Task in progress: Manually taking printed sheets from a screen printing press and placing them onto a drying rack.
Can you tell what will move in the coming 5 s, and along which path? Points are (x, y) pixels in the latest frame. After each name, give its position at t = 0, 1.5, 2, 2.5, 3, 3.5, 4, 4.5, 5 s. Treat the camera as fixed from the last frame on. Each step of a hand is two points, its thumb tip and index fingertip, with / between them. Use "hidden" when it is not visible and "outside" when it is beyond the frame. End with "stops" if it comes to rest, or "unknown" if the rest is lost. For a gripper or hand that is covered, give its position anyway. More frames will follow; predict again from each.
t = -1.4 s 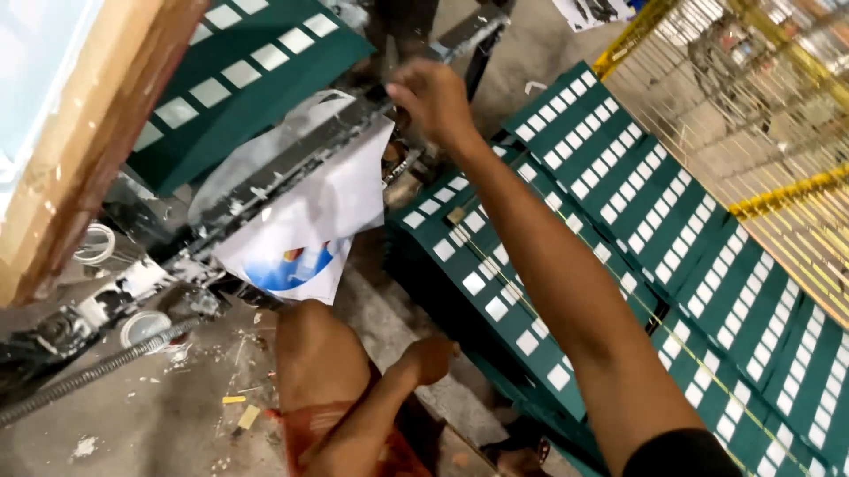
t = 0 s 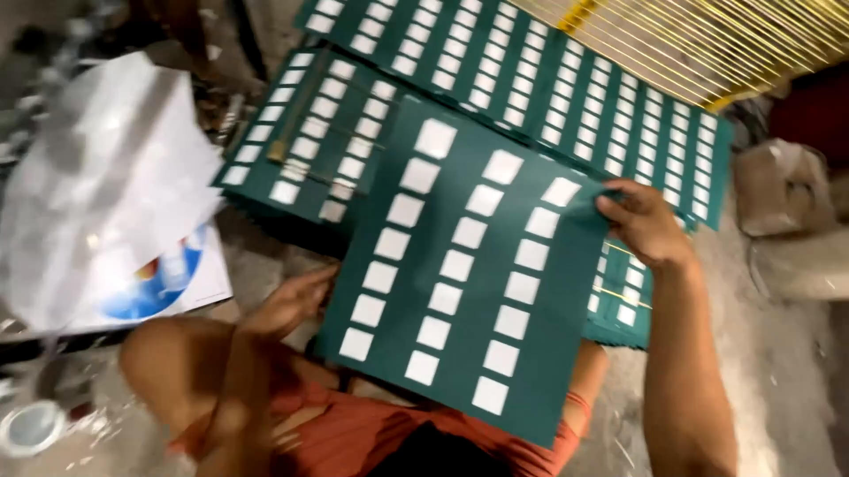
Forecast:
green sheet with white squares: (464, 262) (339, 144) (328, 131) (325, 130) (321, 126) (297, 125) stops
left hand: (315, 293)/(338, 272) (270, 251)/(281, 249) (273, 252)/(283, 250) (278, 253)/(288, 251) (277, 253)/(289, 251) (284, 255)/(295, 253) (392, 361)/(386, 332) (389, 376)/(391, 340) (392, 371)/(386, 332)
right hand: (596, 201)/(592, 191) (416, 201)/(419, 198) (405, 189)/(407, 193) (398, 188)/(403, 193) (393, 186)/(400, 186) (410, 225)/(420, 225) (393, 330)/(402, 341) (389, 330)/(393, 334) (390, 330)/(394, 330)

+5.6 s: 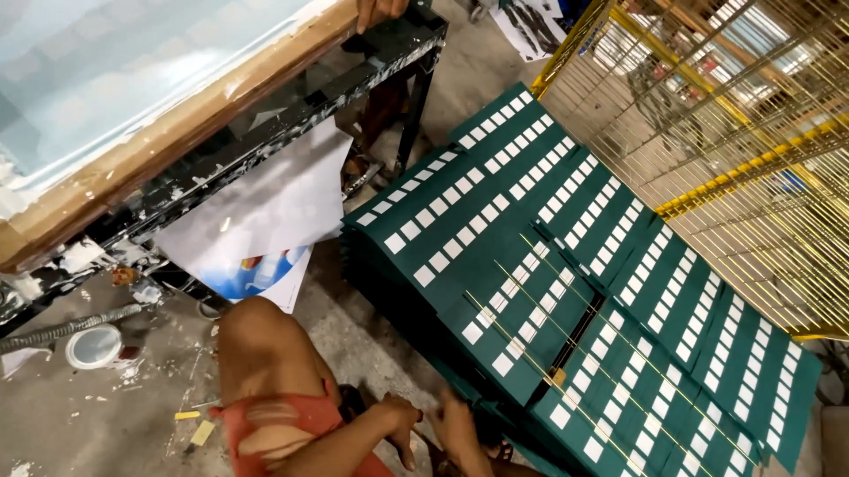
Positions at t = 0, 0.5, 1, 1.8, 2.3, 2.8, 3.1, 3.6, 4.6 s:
green sheet with white squares: (220, 88) (220, 88) (236, 86) (231, 14) (517, 378) (537, 454) (524, 408) (533, 331) (523, 296)
left hand: (409, 461)/(415, 419) (425, 446)/(423, 425) (449, 422)/(434, 412) (451, 398)/(446, 379) (407, 362)/(423, 366) (437, 413)/(450, 399) (428, 386)/(441, 370) (423, 315)/(429, 307) (421, 318)/(423, 314)
right hand: (427, 398)/(435, 389) (339, 112)/(347, 105) (319, 83)/(352, 62) (400, 32)/(408, 11) (671, 424)/(668, 412) outside outside/(619, 474) (570, 424)/(578, 412) (562, 377)/(573, 368)

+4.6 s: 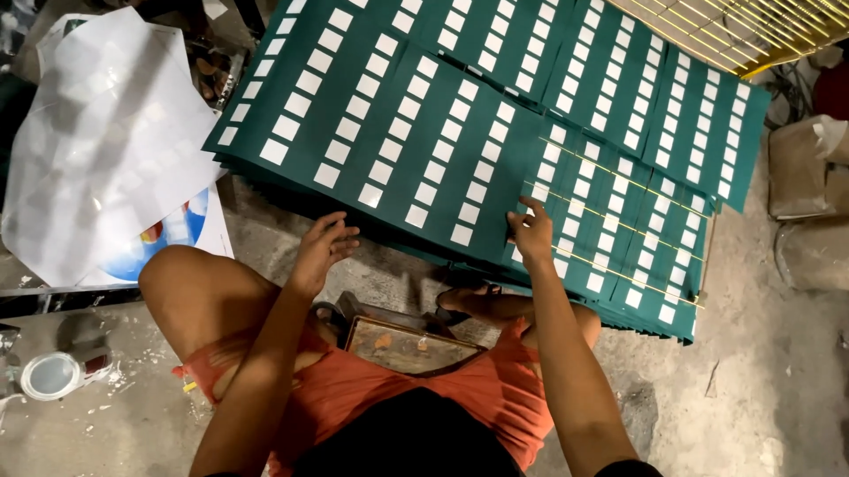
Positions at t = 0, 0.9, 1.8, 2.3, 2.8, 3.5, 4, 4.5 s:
green sheet with white squares: (442, 150) (435, 151) (431, 165) stops
left hand: (341, 223)/(346, 215) (345, 222)/(335, 206) (351, 229)/(325, 201) (355, 228)/(325, 197) (354, 225)/(327, 197) (305, 215)/(310, 195) (295, 205)/(293, 187) (271, 196)/(273, 184)
right hand: (510, 215)/(519, 199) (515, 211)/(512, 198) (506, 206)/(513, 200) (508, 207)/(514, 201) (517, 203)/(518, 195) outside outside outside

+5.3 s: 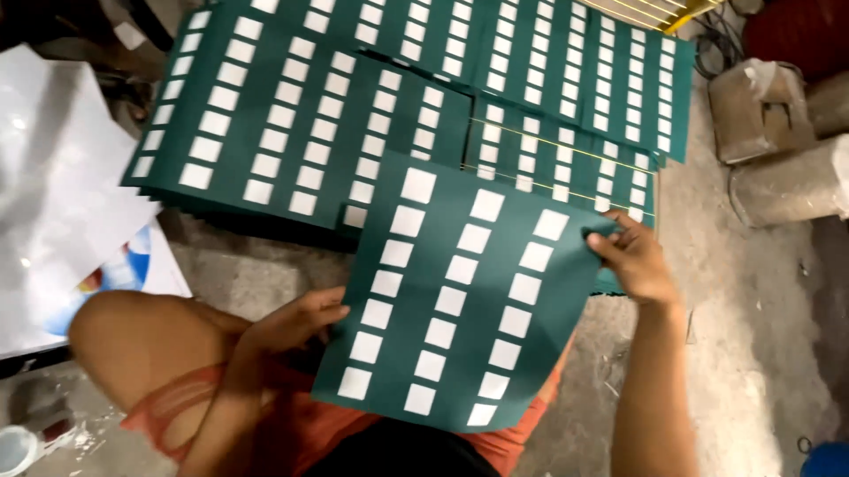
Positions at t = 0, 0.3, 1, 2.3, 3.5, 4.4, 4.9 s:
green sheet with white squares: (451, 301) (477, 279) (540, 200) (529, 184) (533, 172) stops
left hand: (350, 309)/(369, 287) (386, 292)/(391, 258) (385, 242)/(389, 247) (392, 246)/(401, 252) (344, 276)/(330, 262) (347, 276)/(336, 271) (350, 274)/(339, 262)
right hand: (589, 239)/(591, 226) (566, 313)/(558, 293) (605, 245)/(602, 236) (604, 231)/(605, 221) (428, 257)/(431, 242) (358, 259)/(365, 269) (362, 266)/(365, 273)

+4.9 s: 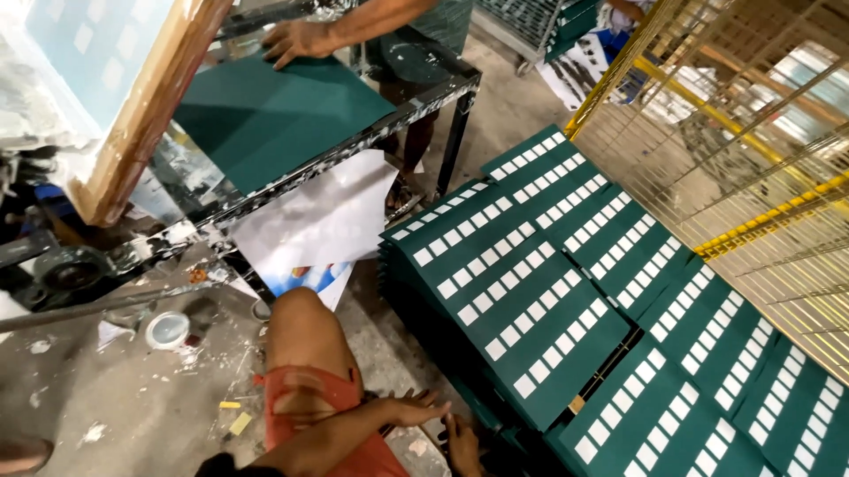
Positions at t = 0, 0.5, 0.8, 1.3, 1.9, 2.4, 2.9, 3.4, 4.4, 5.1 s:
left hand: (446, 410)/(437, 396) (447, 398)/(443, 395) (449, 416)/(438, 396) (433, 451)/(442, 410) (435, 463)/(437, 425) (437, 442)/(437, 406) (428, 448)/(433, 427) (439, 450)/(431, 440) (445, 443)/(422, 441) (436, 413)/(435, 407)
right hand: (448, 415)/(443, 424) (446, 422)/(441, 429) (444, 425)/(442, 431) (443, 427)/(442, 430) (439, 445)/(442, 448) (448, 443)/(450, 444) (411, 468)/outside outside (418, 470)/outside (449, 417)/(459, 405)

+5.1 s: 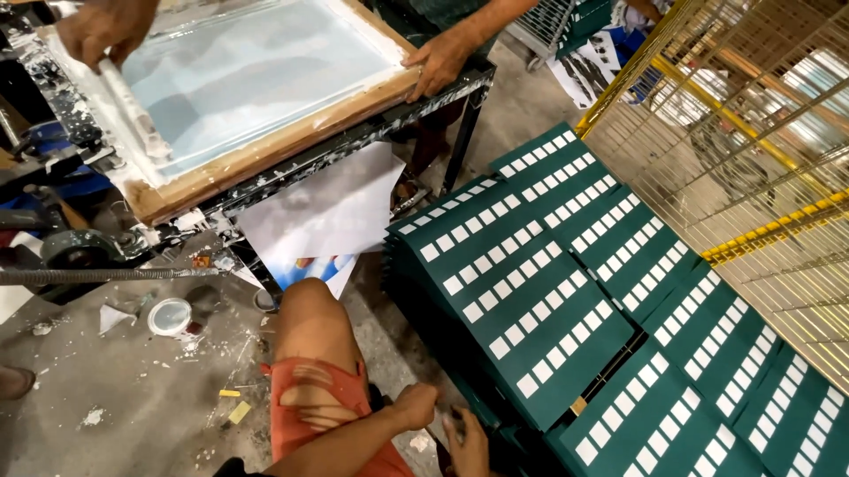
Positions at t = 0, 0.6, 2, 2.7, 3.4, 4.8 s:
green sheet with white squares: hidden hidden hidden hidden (299, 128) outside
left hand: (431, 412)/(430, 406) (412, 354)/(401, 351) (408, 314)/(416, 313) (430, 353)/(410, 366) (437, 347)/(443, 345) outside
right hand: (444, 417)/(455, 406) (462, 352)/(470, 357) (440, 200)/(422, 211) (403, 110)/(413, 116) (363, 115)/(382, 103) outside

